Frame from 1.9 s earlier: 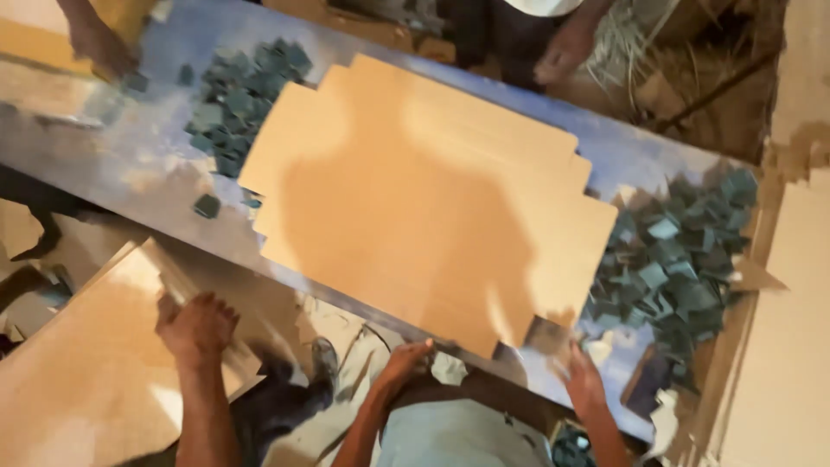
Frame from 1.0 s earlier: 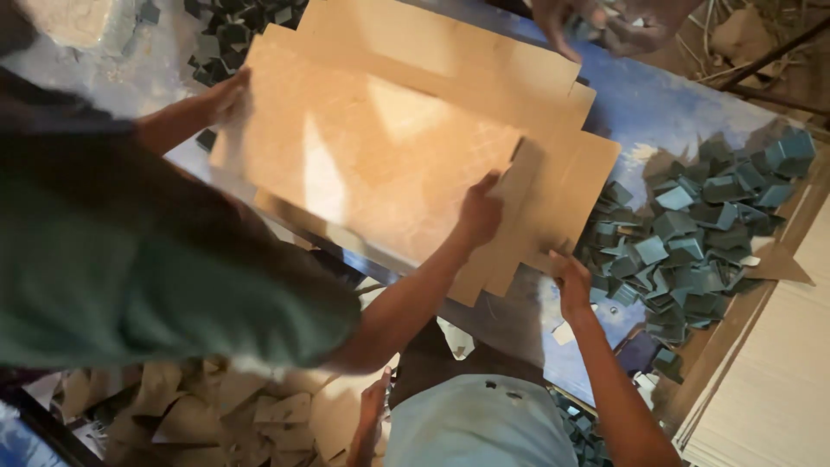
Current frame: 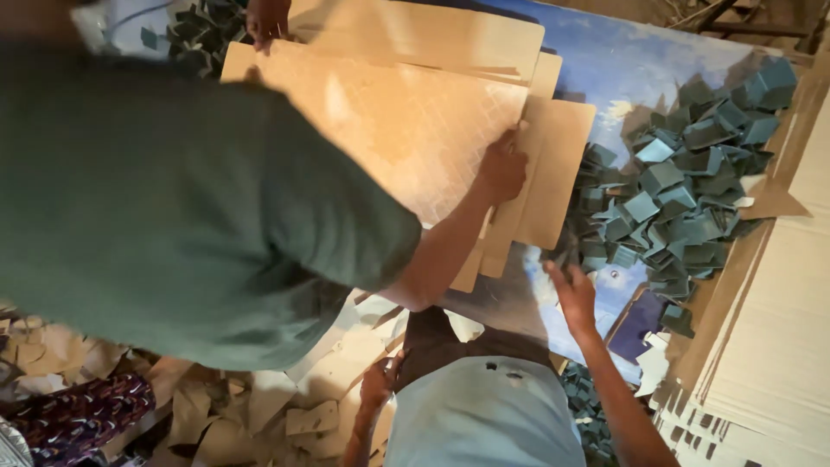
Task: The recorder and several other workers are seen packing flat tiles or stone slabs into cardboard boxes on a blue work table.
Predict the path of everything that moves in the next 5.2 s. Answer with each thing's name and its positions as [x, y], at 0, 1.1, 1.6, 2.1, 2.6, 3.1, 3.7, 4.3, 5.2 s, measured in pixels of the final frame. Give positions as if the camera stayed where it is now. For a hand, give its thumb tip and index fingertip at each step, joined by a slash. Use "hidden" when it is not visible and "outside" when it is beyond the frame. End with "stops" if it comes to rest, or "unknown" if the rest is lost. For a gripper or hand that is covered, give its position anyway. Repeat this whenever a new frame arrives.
die-cut cardboard box blank: [454, 117] [454, 117] [454, 117] [416, 170] [417, 173] [411, 176] [401, 187] [394, 185] [444, 156]
left hand: [400, 354]/[397, 371] [278, 233]/[295, 244] [247, 188]/[256, 198] [244, 201]/[253, 211] [255, 214]/[254, 219] [277, 224]/[276, 227] [276, 208]/[274, 223] [279, 208]/[283, 223] [451, 248]/[475, 232]
right hand: [547, 266]/[552, 276] [525, 263]/[526, 267] [526, 266]/[523, 267] [519, 273]/[527, 269] [527, 276]/[549, 282] [537, 270]/[534, 274] [528, 258]/[511, 270] [536, 262]/[528, 277] [595, 378]/[611, 365]

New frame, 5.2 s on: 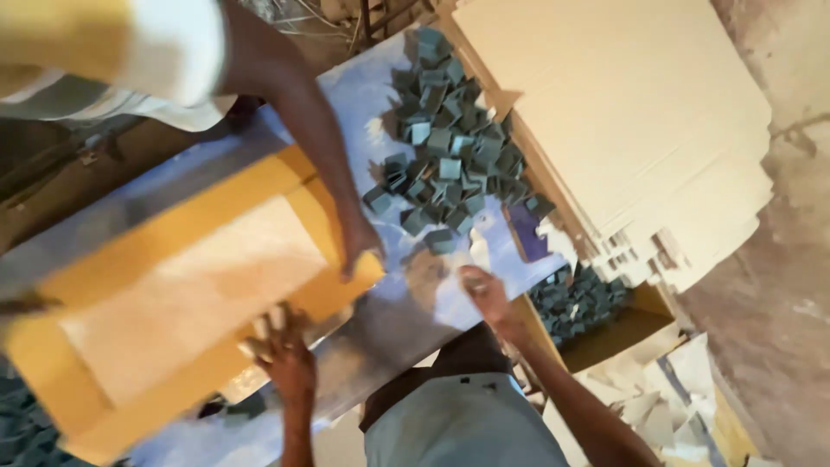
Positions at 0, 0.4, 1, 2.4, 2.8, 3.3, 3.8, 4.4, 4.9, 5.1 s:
die-cut cardboard box blank: [195, 305] [141, 186] hidden hidden hidden hidden hidden hidden hidden hidden
die-cut cardboard box blank: [622, 123] [640, 89] [650, 55] [234, 356] [235, 357] [248, 337] stops
dark green plastic corner protector: hidden hidden hidden hidden hidden hidden hidden [493, 201] [512, 243] [492, 266]
left hand: [294, 339]/[291, 311] [363, 249]/[333, 247] [464, 288]/[453, 277] [342, 407]/[340, 406] [338, 416]/[344, 410] [418, 418]/[419, 411] [436, 378]/[431, 378] [509, 206]/[478, 185] [505, 242]/[500, 231] [484, 270]/[483, 260]
right hand: [464, 285]/[461, 267] [570, 172]/[574, 131] [580, 155]/[580, 104] [492, 337]/[467, 336] [497, 307]/[483, 301] [490, 220]/[495, 219] [473, 200]/[486, 201] [523, 187]/[516, 183] [510, 225]/[503, 223] [485, 255]/[476, 250]

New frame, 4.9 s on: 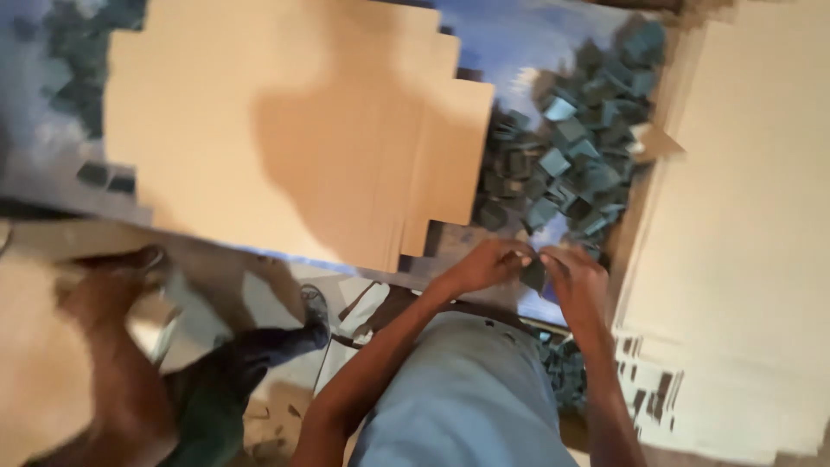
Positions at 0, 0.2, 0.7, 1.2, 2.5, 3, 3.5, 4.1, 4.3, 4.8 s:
die-cut cardboard box blank: [292, 130] [292, 130] [292, 130] [292, 130] [292, 130] [292, 130] [292, 130] [292, 130] [292, 130] [263, 105]
dark green plastic corner protector: [532, 272] [498, 270] [417, 297] [407, 322] [423, 291] [245, 226] [130, 169] [144, 185] [147, 168] hidden
dark green plastic corner protector: hidden hidden hidden hidden [433, 286] [456, 297] [410, 204] [415, 212] [430, 216] hidden
left hand: [528, 265]/[535, 256] [490, 266]/[498, 260] [410, 298]/[409, 291] [400, 321]/[403, 313] [415, 286]/[419, 281] [237, 233]/[241, 232] [124, 169]/[129, 175] [136, 179]/[144, 180] [140, 172]/[130, 173] [166, 189]/[141, 157]
right hand: [546, 258]/[543, 251] [502, 256]/[501, 245] [460, 213]/[470, 209] [455, 208]/[457, 214] [435, 281]/[443, 272] [456, 299]/[457, 286] [408, 199]/[414, 204] [408, 217]/[412, 217] [421, 220]/[439, 218] [405, 213]/[419, 198]

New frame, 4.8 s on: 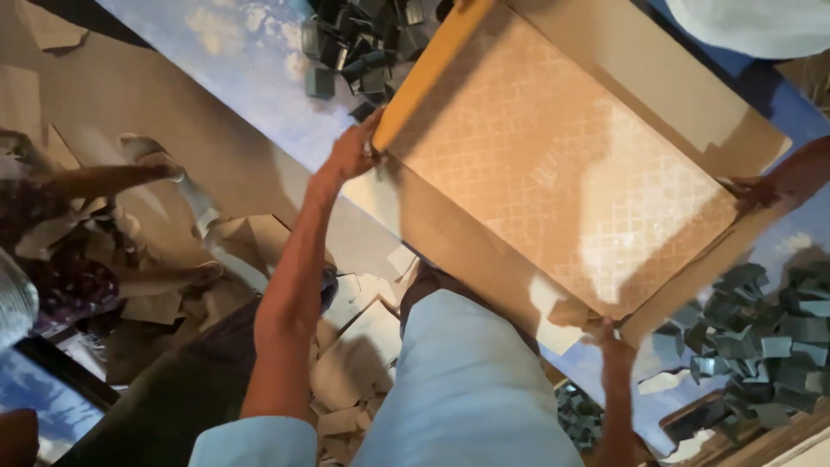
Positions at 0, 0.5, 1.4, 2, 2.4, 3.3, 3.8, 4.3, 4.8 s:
die-cut cardboard box blank: [564, 162] [549, 158] [521, 167] [510, 167] [539, 167] hidden hidden hidden hidden
left hand: [382, 158]/[378, 113] [380, 140]/[376, 153] [371, 127]/[359, 143] [494, 285]/[491, 232] [519, 261]/[551, 238] [544, 370]/[542, 351] [542, 343]/[540, 326] [495, 347]/[492, 330] [592, 407]/[597, 382]
right hand: [602, 320]/[617, 308] [586, 303]/[592, 296] [616, 307]/[600, 309] [621, 333]/[610, 310] [647, 435]/[654, 428] outside outside outside outside

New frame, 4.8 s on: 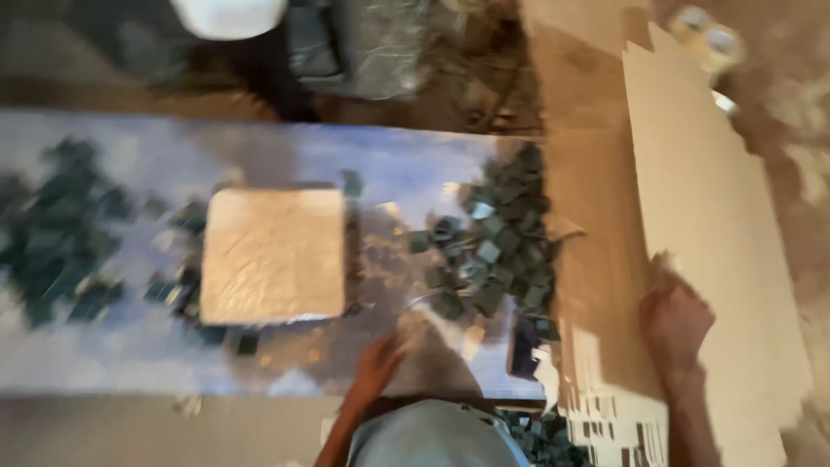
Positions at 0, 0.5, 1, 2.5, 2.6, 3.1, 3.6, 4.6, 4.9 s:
die-cut cardboard box blank: [713, 253] [386, 235] [268, 217] [326, 206] stops
dark green plastic corner protector: hidden hidden hidden [465, 296] [482, 298] [486, 322] [489, 335] [506, 322] [485, 285]
dark green plastic corner protector: hidden hidden hidden hidden hidden hidden [483, 355] [436, 342] [423, 338]
left hand: [403, 351]/[400, 332] [329, 323]/[330, 318] [285, 326]/[280, 325] [417, 370]/[410, 364] [424, 360]/[417, 353] [492, 328]/[478, 325] [482, 343]/[479, 342] [452, 382]/[458, 364] [426, 347]/[427, 341]
right hand: [651, 292]/[648, 260] [374, 411]/[362, 395] [440, 423]/[440, 407] [472, 283]/[466, 283] [488, 289]/[483, 289] [489, 332]/[488, 330] [491, 341]/[498, 346] [510, 324]/[506, 306] [488, 283]/[484, 285]

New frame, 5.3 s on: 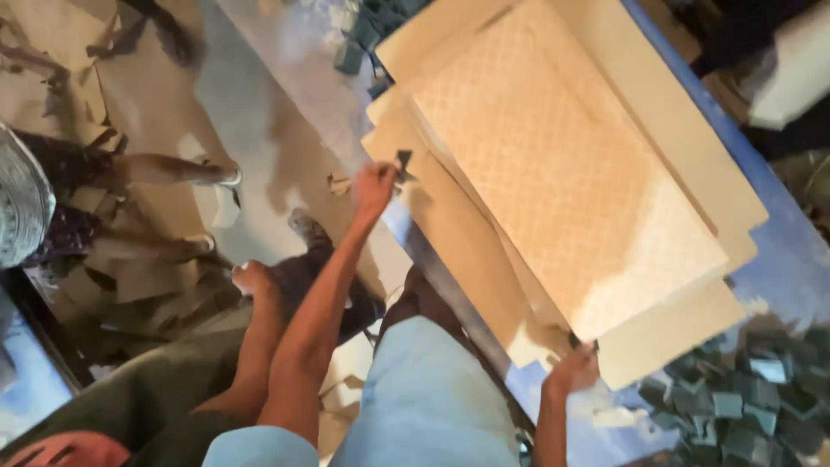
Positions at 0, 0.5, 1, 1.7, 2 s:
dark green plastic corner protector: [584, 342] [570, 336] [563, 365] hidden hidden
dark green plastic corner protector: [403, 165] [394, 102] [384, 128] hidden hidden
left hand: [397, 173]/[397, 179] [400, 104]/[394, 110] [387, 121]/[375, 140] [388, 110]/[384, 128] [392, 114]/[388, 129]
right hand: [588, 345]/[582, 343] [572, 338]/[564, 336] [559, 366]/[560, 363] [580, 334]/[560, 344] [575, 335]/[553, 343]

